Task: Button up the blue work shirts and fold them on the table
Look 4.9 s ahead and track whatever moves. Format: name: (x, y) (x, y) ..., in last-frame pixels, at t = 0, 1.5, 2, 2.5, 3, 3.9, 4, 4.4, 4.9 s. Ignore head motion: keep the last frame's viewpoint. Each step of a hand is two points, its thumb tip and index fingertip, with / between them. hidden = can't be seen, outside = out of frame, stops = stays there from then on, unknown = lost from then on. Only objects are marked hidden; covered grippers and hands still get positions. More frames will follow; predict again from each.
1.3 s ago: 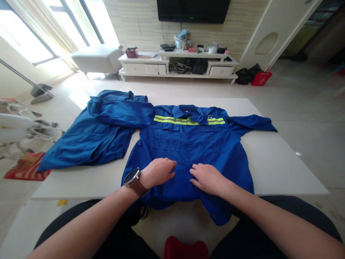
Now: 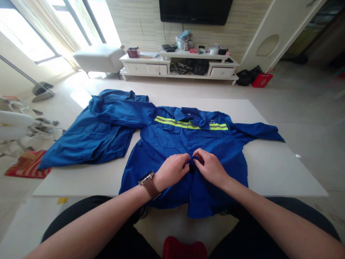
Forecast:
left hand: (187, 164)/(190, 165) (186, 163)/(189, 163) (187, 166)/(188, 170) stops
right hand: (196, 160)/(194, 159) (194, 163)/(191, 165) (196, 162)/(196, 164) (196, 163)/(198, 166) (196, 163)/(196, 164) (190, 164)/(191, 165) (190, 164)/(191, 165) (191, 162)/(192, 165) (193, 161)/(195, 165)

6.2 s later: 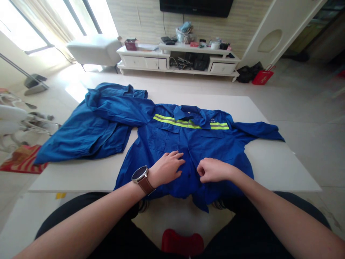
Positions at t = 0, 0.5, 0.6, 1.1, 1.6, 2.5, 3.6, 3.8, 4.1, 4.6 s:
blue work shirt with yellow reflective stripes: (188, 148) (188, 149) (188, 150) (189, 153) (188, 157) (190, 162) (190, 162) (190, 163) (189, 163) (188, 167)
left hand: (181, 172)/(186, 164) (183, 178)/(189, 172) (184, 178)/(189, 174) (185, 177)/(187, 175) (189, 162)/(187, 157) (186, 159)/(189, 158) (185, 161)/(189, 160) (184, 160)/(188, 160) (179, 167)/(181, 169) (182, 178)/(182, 180)
right hand: (204, 179)/(205, 180) (192, 168)/(188, 160) (190, 168)/(187, 161) (198, 160)/(193, 159) (196, 159)/(192, 155) (193, 159)/(193, 160) (193, 158)/(189, 159) (194, 157)/(190, 158) (200, 161)/(195, 161) (190, 164)/(187, 155)

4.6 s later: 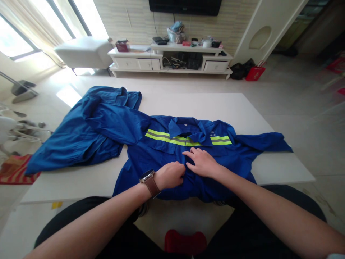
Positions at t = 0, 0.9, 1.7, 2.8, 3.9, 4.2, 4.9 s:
blue work shirt with yellow reflective stripes: (186, 167) (188, 170) (187, 175) (187, 176) (188, 176) (189, 177) (184, 157)
left hand: (180, 178)/(180, 180) (184, 167)/(186, 169) (182, 159)/(185, 159) (182, 160)/(185, 160) (184, 163)/(190, 165) (185, 162)/(185, 163) (172, 153)/(169, 135)
right hand: (187, 163)/(184, 154) (193, 154)/(187, 156) (193, 163)/(186, 161) (189, 160)/(189, 164) (193, 153)/(190, 153) (192, 152)/(191, 150) (198, 155)/(196, 138)

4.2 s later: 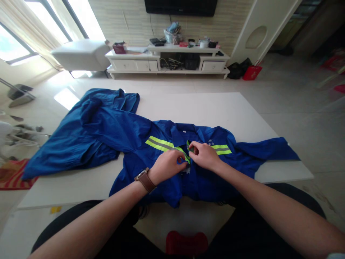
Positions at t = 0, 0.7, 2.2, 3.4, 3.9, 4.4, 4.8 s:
blue work shirt with yellow reflective stripes: (188, 177) (183, 157) (187, 129) (202, 140) (201, 141) (202, 140) (198, 139)
left hand: (184, 162)/(183, 163) (170, 154)/(168, 136) (177, 145)/(177, 131) (191, 192)/(191, 170) (191, 184)/(192, 182) (207, 187)/(205, 178) (203, 189)/(204, 173)
right hand: (191, 152)/(189, 150) (197, 155)/(195, 138) (203, 132)/(200, 128) (262, 133)/(263, 144) (238, 134)/(237, 128) (246, 126)/(250, 119) (229, 139)/(230, 129)

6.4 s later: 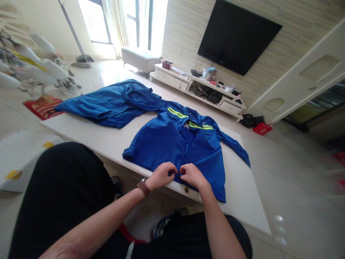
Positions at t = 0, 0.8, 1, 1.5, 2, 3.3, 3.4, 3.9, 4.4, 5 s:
left hand: (172, 173)/(176, 173) (163, 162)/(164, 158) (163, 162)/(166, 160) (164, 162)/(162, 163) (157, 156)/(150, 165) (178, 178)/(176, 175) (179, 181)/(178, 177) (178, 176)/(177, 175) (174, 177)/(177, 176) (173, 177)/(178, 173)
right hand: (183, 177)/(179, 177) (181, 177)/(179, 178) (181, 177)/(179, 178) (182, 177)/(180, 178) (182, 168)/(181, 170) (188, 171)/(185, 171) (188, 170)/(185, 171) (186, 173)/(182, 174) (184, 176)/(179, 177) (182, 176)/(177, 179)

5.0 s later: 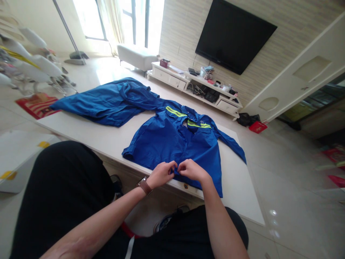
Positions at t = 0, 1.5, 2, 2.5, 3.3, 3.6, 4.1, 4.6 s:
left hand: (173, 174)/(178, 170) (172, 174)/(177, 172) (173, 174)/(177, 174) (175, 174)/(176, 176) (174, 176)/(175, 176) (175, 179)/(176, 174) (176, 174)/(177, 175) (177, 176)/(175, 180)

